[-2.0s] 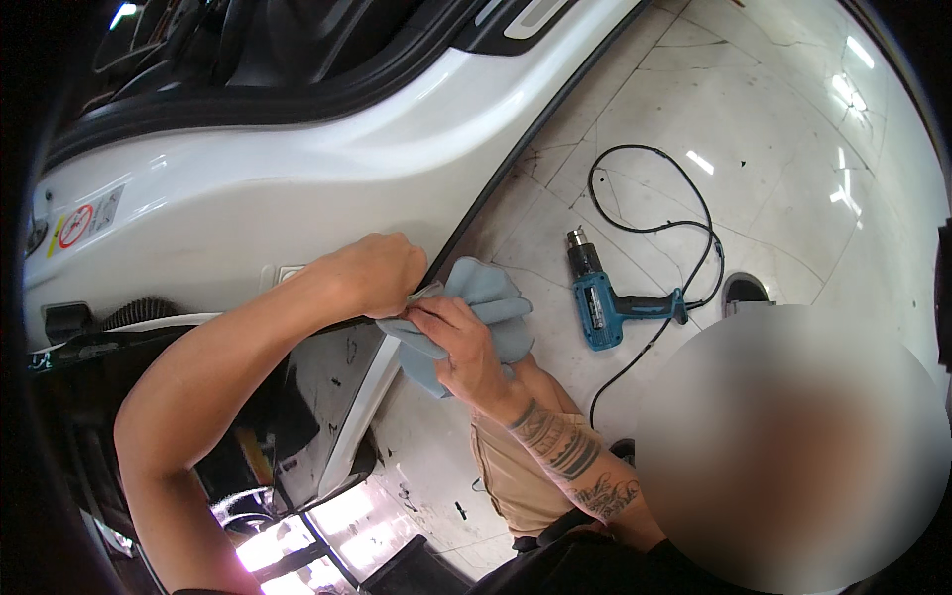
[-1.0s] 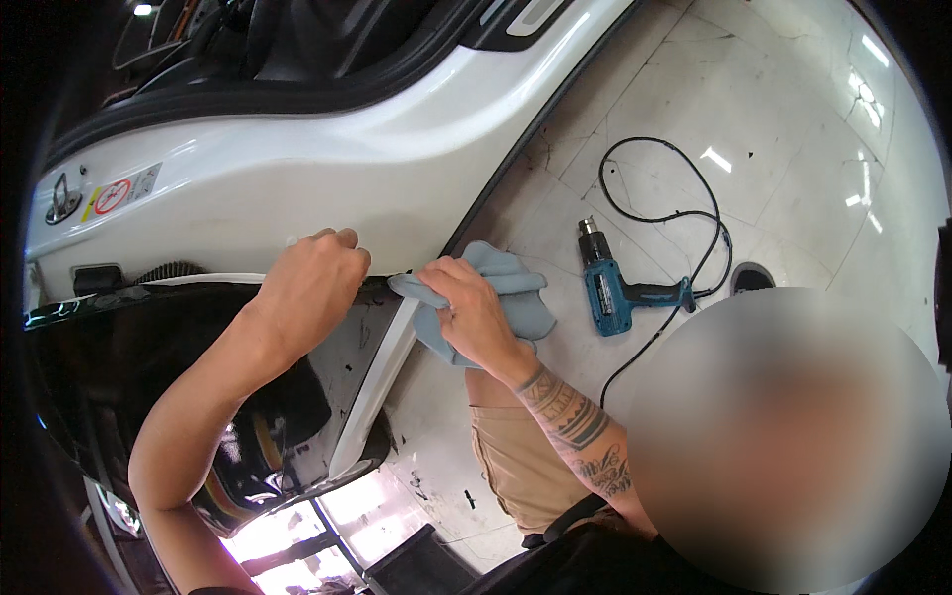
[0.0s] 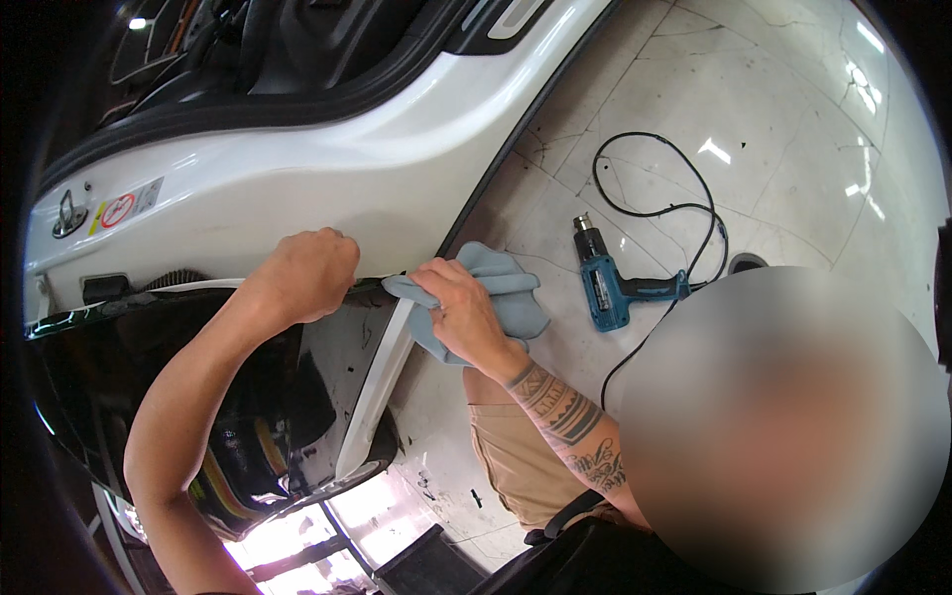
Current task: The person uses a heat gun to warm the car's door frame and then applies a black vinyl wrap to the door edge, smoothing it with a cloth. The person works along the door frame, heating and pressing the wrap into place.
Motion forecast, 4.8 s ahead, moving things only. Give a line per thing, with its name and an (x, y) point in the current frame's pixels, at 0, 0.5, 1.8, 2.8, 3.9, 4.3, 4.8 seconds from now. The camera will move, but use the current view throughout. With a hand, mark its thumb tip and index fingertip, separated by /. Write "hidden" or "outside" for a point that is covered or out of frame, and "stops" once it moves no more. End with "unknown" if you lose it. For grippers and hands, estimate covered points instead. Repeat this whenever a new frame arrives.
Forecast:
light blue-grey cloth: (479, 300) (461, 304) (448, 301) stops
left hand: (344, 277)/(329, 272) (345, 280)/(331, 274) (316, 286)/(306, 282) (304, 268)/(314, 270) (304, 292)/(292, 288) (301, 288)/(292, 283) (310, 288)/(307, 284)
right hand: (438, 306)/(413, 279) (440, 318)/(411, 290) (421, 316)/(382, 289) (414, 318)/(383, 291) (415, 323)/(384, 296) (414, 319)/(382, 292) (422, 318)/(381, 290)

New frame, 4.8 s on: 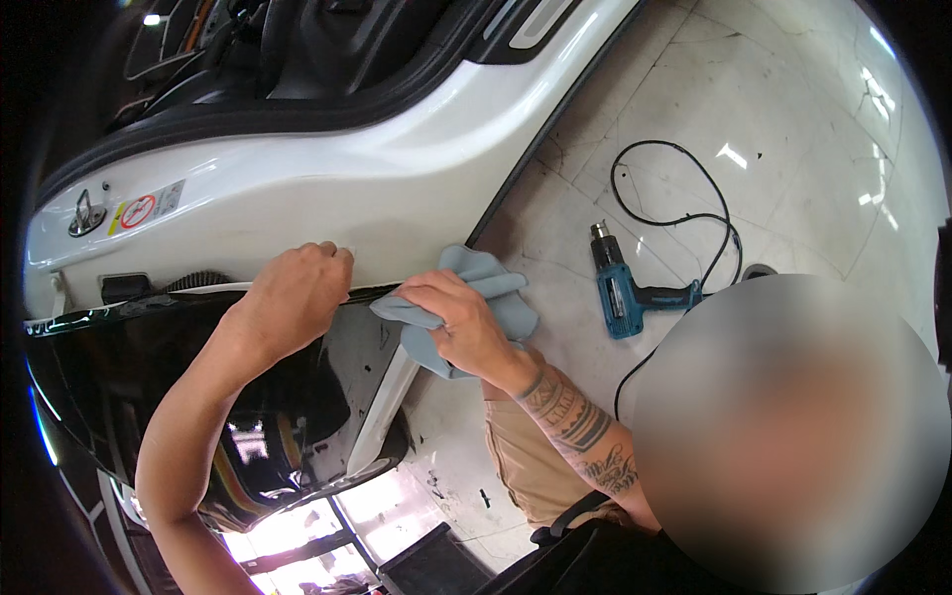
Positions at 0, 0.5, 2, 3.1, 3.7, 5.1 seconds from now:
light blue-grey cloth: (467, 308) (461, 313) (379, 343) (380, 317) (330, 324) (240, 336)
black vinyl-wrapped car door: (238, 399) (238, 399) (225, 383) (217, 457) (210, 455) (181, 418)
left hand: (332, 291)/(330, 286) (323, 282)/(337, 279) (125, 435)/(108, 430) (137, 427)/(108, 431) (167, 410)/(130, 426) (178, 394)/(124, 406)
right hand: (442, 322)/(402, 294) (414, 319)/(389, 302) (351, 312)/(336, 294) (377, 333)/(349, 296) (327, 331)/(283, 303) (242, 323)/(196, 306)

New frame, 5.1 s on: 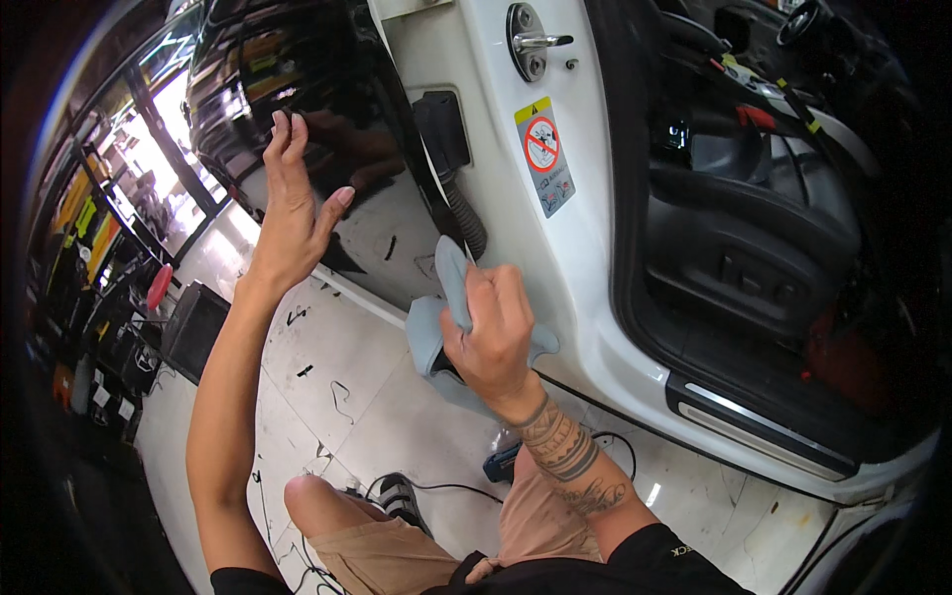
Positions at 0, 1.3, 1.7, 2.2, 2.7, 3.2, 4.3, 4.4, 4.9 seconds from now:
light blue-grey cloth: (452, 327) (430, 256) (445, 292) (444, 215) (353, 181) (285, 134) (275, 45) (264, 24) outside
black vinyl-wrapped car door: (305, 134) (288, 135) (289, 139) (278, 141) (300, 13) outside outside outside outside
left hand: (346, 187)/(301, 114) (320, 74)/outside (328, 71)/(302, 1) (318, 72)/(288, 5) unknown
right hand: (456, 304)/(462, 266) (452, 208)/(451, 178) (462, 252)/(460, 233) (425, 98)/(439, 82) (372, 194)/(369, 108) (314, 154)/(348, 76) (277, 77)/outside (264, 58)/outside (291, 8)/outside

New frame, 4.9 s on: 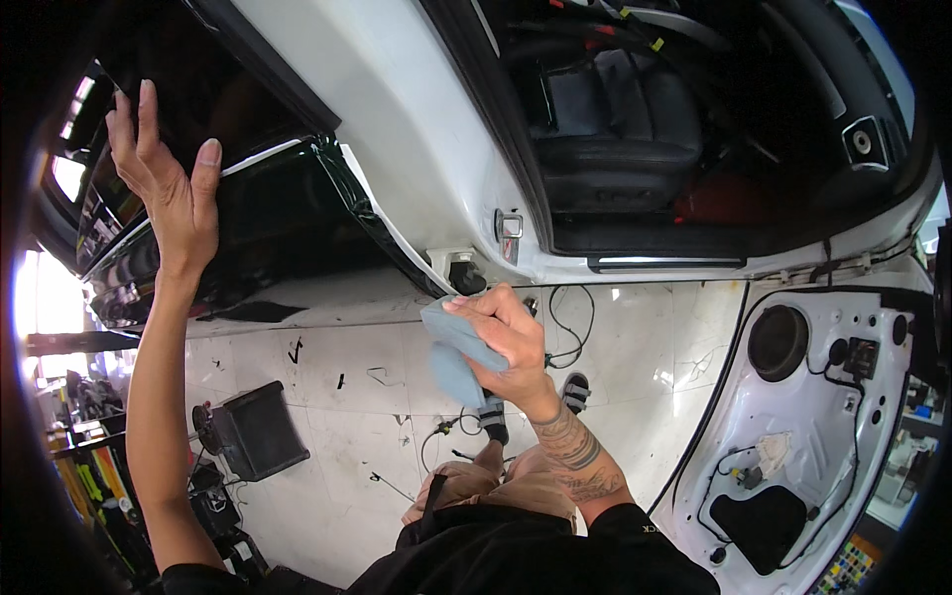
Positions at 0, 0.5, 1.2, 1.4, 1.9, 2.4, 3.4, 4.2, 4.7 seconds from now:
light blue-grey cloth: (461, 351) (461, 348) (434, 327) (441, 330) (461, 340) (463, 341) (438, 353) (450, 392) (432, 461)
black vinyl-wrapped car door: (238, 216) (254, 224) (235, 232) (232, 239) (214, 242) (231, 224) (224, 211) (220, 248) (220, 248)
left hand: (215, 140)/(152, 82) (225, 137)/(160, 79) (325, 160)/(363, 144) (320, 155)/(350, 140) (322, 165)/(322, 149) (344, 154)/(371, 138) (361, 200)/(368, 170) (383, 190)/(381, 173) (425, 438)/(424, 430)
right hand: (452, 339)/(447, 308) (459, 322)/(443, 288) (442, 289)/(433, 271) (437, 279)/(432, 261) (441, 283)/(446, 268) (466, 288)/(473, 278) (437, 309)/(450, 293) (456, 365)/(469, 331) (492, 387)/(490, 375)

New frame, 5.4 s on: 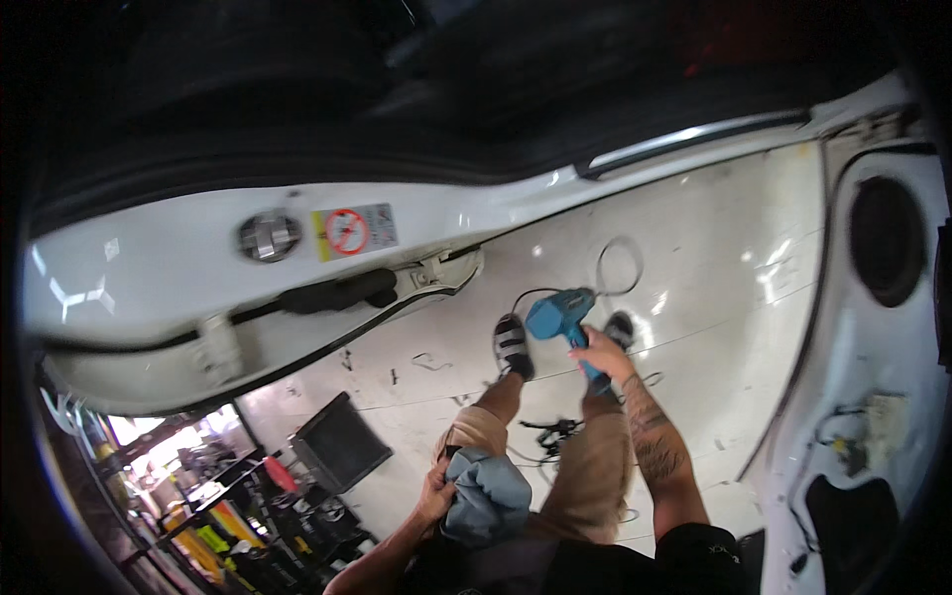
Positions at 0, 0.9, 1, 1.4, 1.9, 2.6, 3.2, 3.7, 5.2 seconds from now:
light blue-grey cloth: (485, 495) (358, 556) (338, 558) (377, 579) (424, 594) (330, 500) (298, 454) (260, 461) (267, 552)
teal Makita heat gun: (565, 320) hidden hidden hidden hidden (336, 532) hidden hidden hidden
left hand: (459, 477)/(462, 466) outside/(377, 548) outside/(337, 547) outside/(359, 541) outside/(412, 556) (299, 482)/(315, 454) (277, 448)/(287, 409) (250, 464)/(229, 413) (49, 303)/(57, 289)

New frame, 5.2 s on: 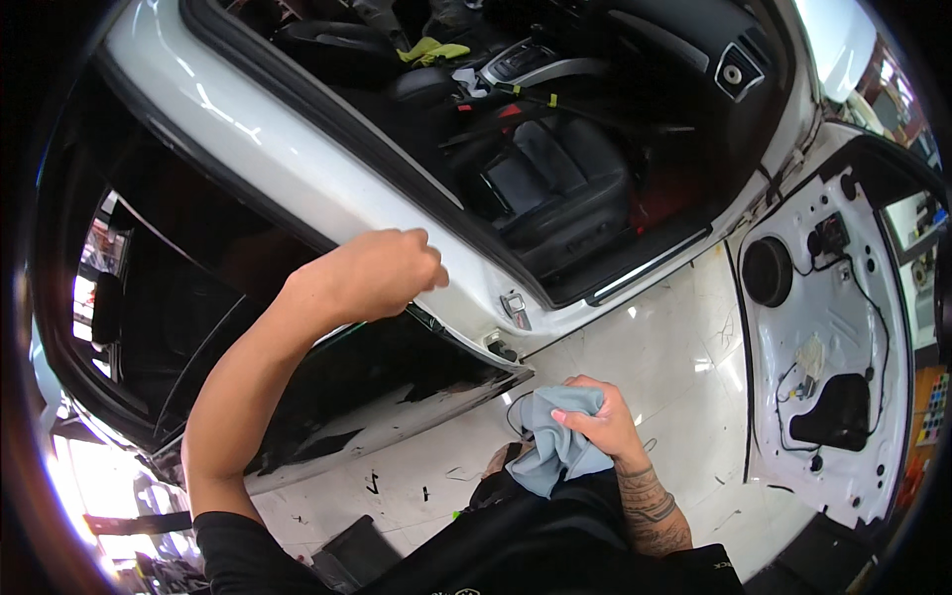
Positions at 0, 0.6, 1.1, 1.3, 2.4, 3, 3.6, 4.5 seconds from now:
light blue-grey cloth: (556, 436) (540, 405) (498, 363) (494, 360) (522, 363) (545, 366) (492, 350) (462, 341)
black vinyl-wrapped car door: (312, 372) (301, 369) (310, 371) (312, 374) (310, 376) (255, 384) (273, 379) (317, 384)
left hand: (414, 278)/(428, 276) (409, 291)/(403, 286) (405, 280)/(411, 280) (406, 279)/(417, 275) (404, 271)/(426, 266) (417, 345)/(433, 331) (347, 291)/(368, 261) (335, 300)/(342, 282)
right hand: (555, 413)/(558, 401) (529, 386)/(533, 366) (481, 367)/(475, 334) (483, 361)/(476, 328) (512, 347)/(507, 332) (544, 356)/(541, 331) (481, 347)/(470, 319) (457, 321)/(446, 305)

